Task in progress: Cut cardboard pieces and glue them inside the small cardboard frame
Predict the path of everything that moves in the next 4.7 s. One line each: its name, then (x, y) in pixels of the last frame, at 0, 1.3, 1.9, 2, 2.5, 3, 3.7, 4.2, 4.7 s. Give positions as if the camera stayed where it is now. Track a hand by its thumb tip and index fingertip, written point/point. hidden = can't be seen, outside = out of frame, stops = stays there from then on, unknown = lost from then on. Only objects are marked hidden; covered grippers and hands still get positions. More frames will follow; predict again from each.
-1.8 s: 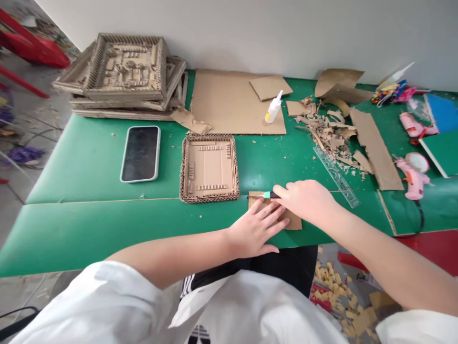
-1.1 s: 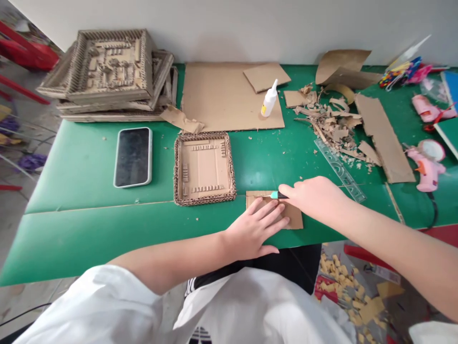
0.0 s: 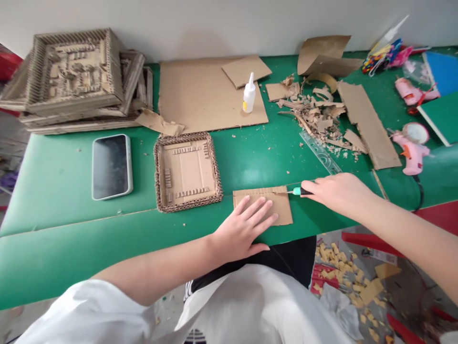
black and teal utility knife: (308, 191) (303, 191) (312, 190) (313, 190) (321, 191) (334, 197) (364, 202) (320, 200) (317, 200)
small rectangular cardboard piece: hidden (260, 204) (261, 204) (261, 204) (261, 204) (263, 205) (261, 177) (269, 186) (269, 187)
right hand: (304, 193)/(310, 189) (304, 190)/(302, 190) (306, 191)/(310, 187) (308, 192)/(311, 189) (313, 193)/(322, 190) (319, 200)/(333, 197) (346, 200)/(340, 182) (309, 203)/(308, 192) (306, 202)/(306, 192)

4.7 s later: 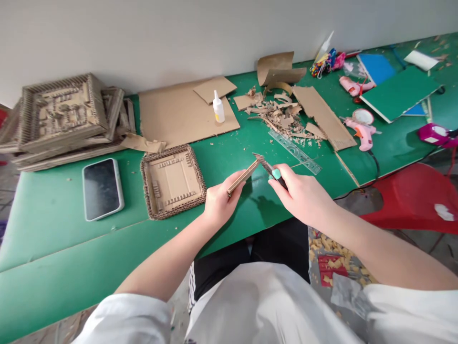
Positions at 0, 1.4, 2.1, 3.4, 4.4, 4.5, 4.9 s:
black and teal utility knife: (281, 180) (275, 177) (277, 181) (270, 181) (264, 180) (265, 179) (282, 186)
small rectangular cardboard piece: (243, 178) (244, 171) (247, 175) (239, 171) (240, 171) (240, 170) (236, 165)
left hand: (242, 183)/(243, 172) (244, 173)/(244, 170) (247, 178)/(250, 174) (240, 170)/(237, 168) (241, 171)/(239, 167) (243, 172)/(239, 167) (245, 171)/(237, 173)

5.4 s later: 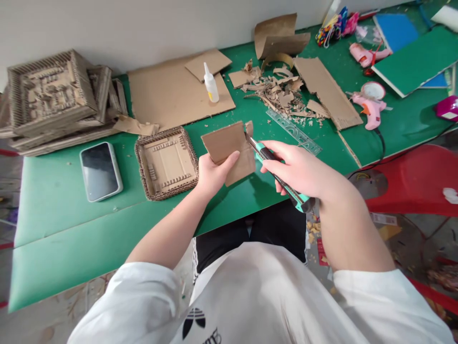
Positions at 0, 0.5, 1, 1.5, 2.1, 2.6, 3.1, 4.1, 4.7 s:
black and teal utility knife: (276, 166) (265, 165) (269, 170) (269, 173) (262, 171) (261, 173) (263, 178) (262, 177) (254, 177)
small rectangular cardboard piece: (229, 151) (234, 153) (240, 157) (241, 159) (239, 157) (235, 155) (226, 152) stops
left hand: (238, 153)/(233, 152) (238, 159)/(234, 166) (242, 162)/(238, 165) (244, 165)/(241, 166) (240, 163)/(235, 169) (239, 159)/(232, 166) (227, 145)/(227, 143) stops
right hand: (266, 163)/(254, 149) (263, 169)/(259, 147) (268, 176)/(264, 154) (269, 180)/(265, 159) (264, 179)/(261, 158) (262, 181)/(259, 165) (261, 182)/(258, 162) (261, 181)/(259, 163) (252, 182)/(253, 163)

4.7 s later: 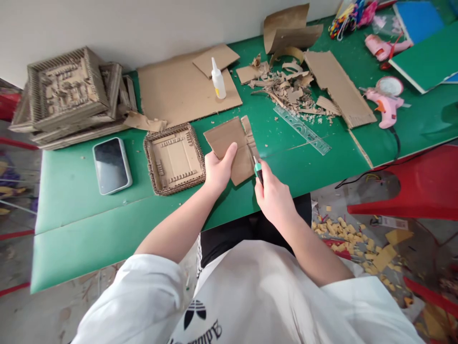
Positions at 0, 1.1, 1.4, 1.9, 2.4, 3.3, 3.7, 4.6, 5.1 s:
black and teal utility knife: (260, 175) (259, 173) (261, 170) (261, 177) (264, 179) (269, 165) (263, 163) (262, 164) (265, 166)
small rectangular cardboard piece: (230, 149) (233, 149) (230, 149) (231, 149) (230, 148) (229, 140) (232, 141) (235, 141) (231, 138)
left hand: (234, 144)/(233, 143) (240, 149)/(237, 157) (236, 146)/(235, 147) (234, 145)/(235, 144) (237, 146)/(234, 150) (233, 143)/(229, 151) (239, 148)/(233, 152) stops
right hand: (257, 180)/(259, 161) (258, 178)/(259, 159) (258, 176)/(259, 156) (259, 181)/(261, 162) (259, 178)/(256, 161) (264, 167)/(261, 148) (260, 168)/(256, 148) stops

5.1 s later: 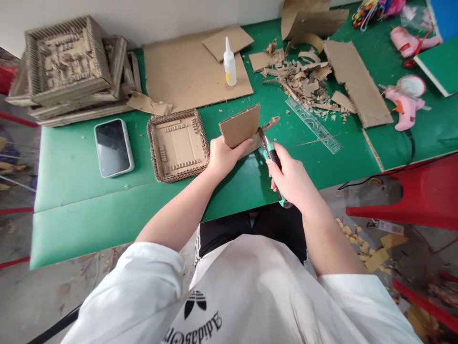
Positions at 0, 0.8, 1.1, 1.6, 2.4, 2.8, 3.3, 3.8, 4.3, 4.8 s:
right hand: (270, 161)/(267, 144) (265, 165)/(268, 147) (265, 166)/(267, 148) (267, 164)/(270, 145) (270, 157)/(268, 140) (269, 159)/(267, 142) (267, 158)/(265, 143) (267, 160)/(266, 145) (266, 163)/(265, 150) (270, 170)/(267, 160)

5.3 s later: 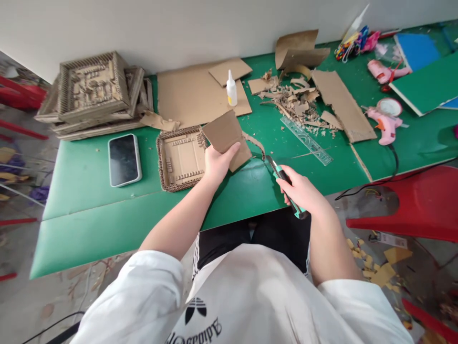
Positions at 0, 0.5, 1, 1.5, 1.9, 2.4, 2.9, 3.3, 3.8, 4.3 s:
black and teal utility knife: (286, 183) (292, 175) (289, 177) (274, 176) (258, 164) (268, 155) stops
small rectangular cardboard piece: (227, 139) (259, 117) (252, 129) stops
narrow cardboard strip: (255, 143) (255, 143) (255, 143) (255, 143) (255, 143) (246, 148) (227, 147) (206, 145) (208, 150) (203, 151)
left hand: (239, 145)/(233, 142) (245, 130)/(251, 111) (118, 147)/(107, 134) (96, 154)/(95, 141) (109, 153)/(107, 141) (218, 179)/(223, 173) (211, 173)/(213, 164) (192, 160)/(188, 149) (189, 156)/(190, 152) (179, 155)/(183, 148)
right hand: (278, 179)/(274, 169) (286, 163)/(285, 156) (291, 165)/(290, 152) (282, 160)/(284, 151) (265, 168)/(266, 154) (239, 149)/(237, 144) unknown

